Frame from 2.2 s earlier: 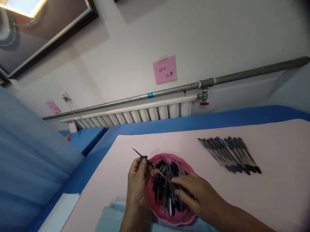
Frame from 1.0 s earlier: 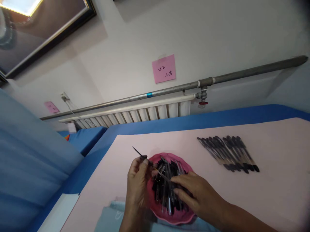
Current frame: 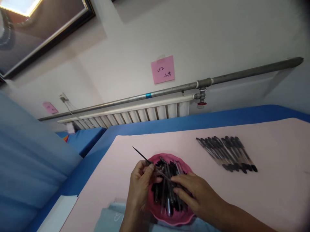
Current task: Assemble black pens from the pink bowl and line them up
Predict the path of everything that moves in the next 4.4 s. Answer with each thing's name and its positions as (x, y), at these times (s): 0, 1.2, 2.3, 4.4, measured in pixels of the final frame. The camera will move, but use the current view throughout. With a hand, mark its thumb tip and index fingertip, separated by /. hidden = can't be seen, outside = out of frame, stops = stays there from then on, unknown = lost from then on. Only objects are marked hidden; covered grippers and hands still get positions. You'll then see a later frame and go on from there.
clear-barreled black pen: (167, 178) (173, 183) (190, 158) (183, 167)
left hand: (155, 163)/(155, 166) (151, 160)/(154, 164) (147, 163)/(148, 164) unknown
right hand: (176, 187)/(169, 183) (176, 187)/(168, 181) (186, 159)/(186, 162) (182, 169)/(181, 169)

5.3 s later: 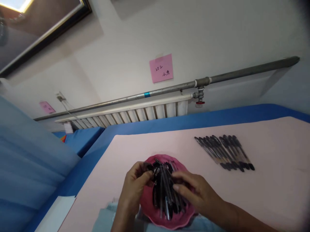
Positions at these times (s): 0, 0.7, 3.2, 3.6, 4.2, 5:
clear-barreled black pen: (173, 179) (168, 181) (174, 168) (173, 169) (201, 207) (229, 219)
black pen tip section: (151, 175) (154, 170) (170, 158) (168, 160) hidden hidden
left hand: (152, 171)/(152, 168) (153, 167)/(151, 166) (154, 184)/(155, 182) (156, 181)/(155, 181) (166, 188)/(158, 183) (210, 201)/(196, 194)
right hand: (175, 182)/(170, 180) (173, 188)/(167, 185) (176, 171)/(170, 168) (175, 173)/(170, 172) (203, 215)/(194, 216) (234, 219)/(220, 222)

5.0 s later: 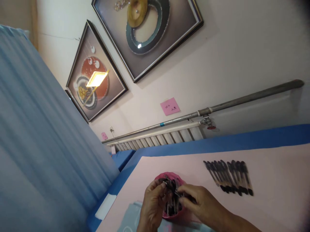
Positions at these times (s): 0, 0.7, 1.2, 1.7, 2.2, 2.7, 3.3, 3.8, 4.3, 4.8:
clear-barreled black pen: (178, 195) (177, 193) (175, 193) (175, 192) (176, 194) (178, 198) (188, 181) (184, 173) stops
black pen tip section: hidden hidden hidden hidden hidden hidden (183, 175) (179, 168) stops
left hand: (166, 181)/(164, 181) (165, 181)/(162, 181) (162, 182)/(161, 182) (164, 183)/(162, 183) (166, 184)/(165, 184) (167, 185)/(166, 186) (156, 200)/(155, 197) (152, 192)/(153, 190) (160, 188)/(163, 187) (162, 186)/(161, 182)
right hand: (183, 197)/(177, 198) (181, 198)/(176, 191) (179, 195)/(176, 198) (180, 195)/(175, 194) (181, 199)/(177, 201) (179, 201)/(177, 205) (190, 183)/(190, 186) (183, 174)/(182, 175) stops

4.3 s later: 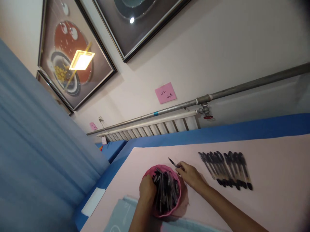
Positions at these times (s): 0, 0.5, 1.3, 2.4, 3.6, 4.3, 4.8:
clear-barreled black pen: (178, 168) (176, 168) (161, 181) (166, 174) (175, 164) (174, 157) (173, 159)
pen cap with black clip: hidden (152, 182) (147, 180) (158, 164) (173, 152) (176, 147) (178, 150)
left hand: (152, 182)/(155, 180) (154, 182)/(153, 177) (144, 180)/(142, 175) (149, 179)/(148, 176) (155, 179)/(156, 178) (170, 174)/(170, 173) (166, 173)/(165, 171)
right hand: (178, 168)/(176, 169) (178, 169)/(175, 168) (171, 184)/(167, 184) (168, 178)/(165, 179) (174, 165)/(175, 163) (170, 159)/(172, 159) (169, 160)/(171, 161)

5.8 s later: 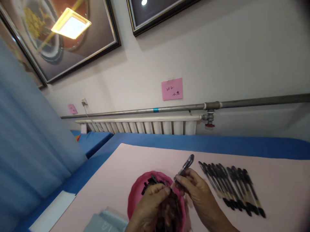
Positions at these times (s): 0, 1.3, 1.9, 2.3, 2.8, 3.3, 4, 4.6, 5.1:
clear-barreled black pen: (181, 173) (190, 175) (202, 177) (205, 178) (207, 177) (206, 181) stops
pen cap with black clip: (188, 162) (185, 159) (196, 170) (198, 169) (201, 168) (199, 168) stops
small black pen end plug: (170, 190) (196, 195) hidden hidden hidden (216, 198) stops
right hand: (176, 174)/(180, 178) (188, 175)/(187, 173) (209, 181)/(204, 182) (210, 181)/(205, 183) (212, 180)/(209, 184) (178, 184)/(178, 187) (176, 190)/(174, 193) (172, 193)/(171, 193) (171, 196)/(168, 194)

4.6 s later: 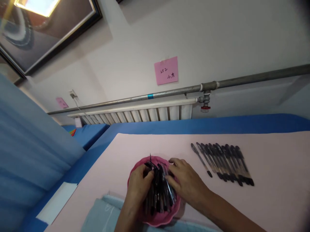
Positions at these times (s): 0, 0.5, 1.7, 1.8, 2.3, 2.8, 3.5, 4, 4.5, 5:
clear pen barrel: (167, 177) (165, 175) (160, 175) (160, 175) (159, 174) (158, 172) (170, 162) stops
thin black ink refill: (151, 164) (147, 160) (132, 154) (132, 154) (132, 155) (142, 158) hidden hidden hidden hidden
left hand: (152, 171)/(154, 174) (151, 164)/(152, 168) (139, 156)/(137, 157) (138, 156)/(137, 157) (139, 156)/(138, 159) (147, 159)/(148, 160) (137, 156)/(138, 157) (137, 166)/(138, 166) (135, 169)/(141, 169) (133, 171)/(138, 168)
right hand: (168, 174)/(167, 174) (168, 176)/(165, 174) (163, 179)/(159, 180) (163, 179)/(160, 181) (164, 178)/(160, 180) (161, 176)/(158, 177) (169, 161)/(169, 162) (168, 162)/(169, 162) (167, 164)/(168, 164) (166, 164)/(167, 165)

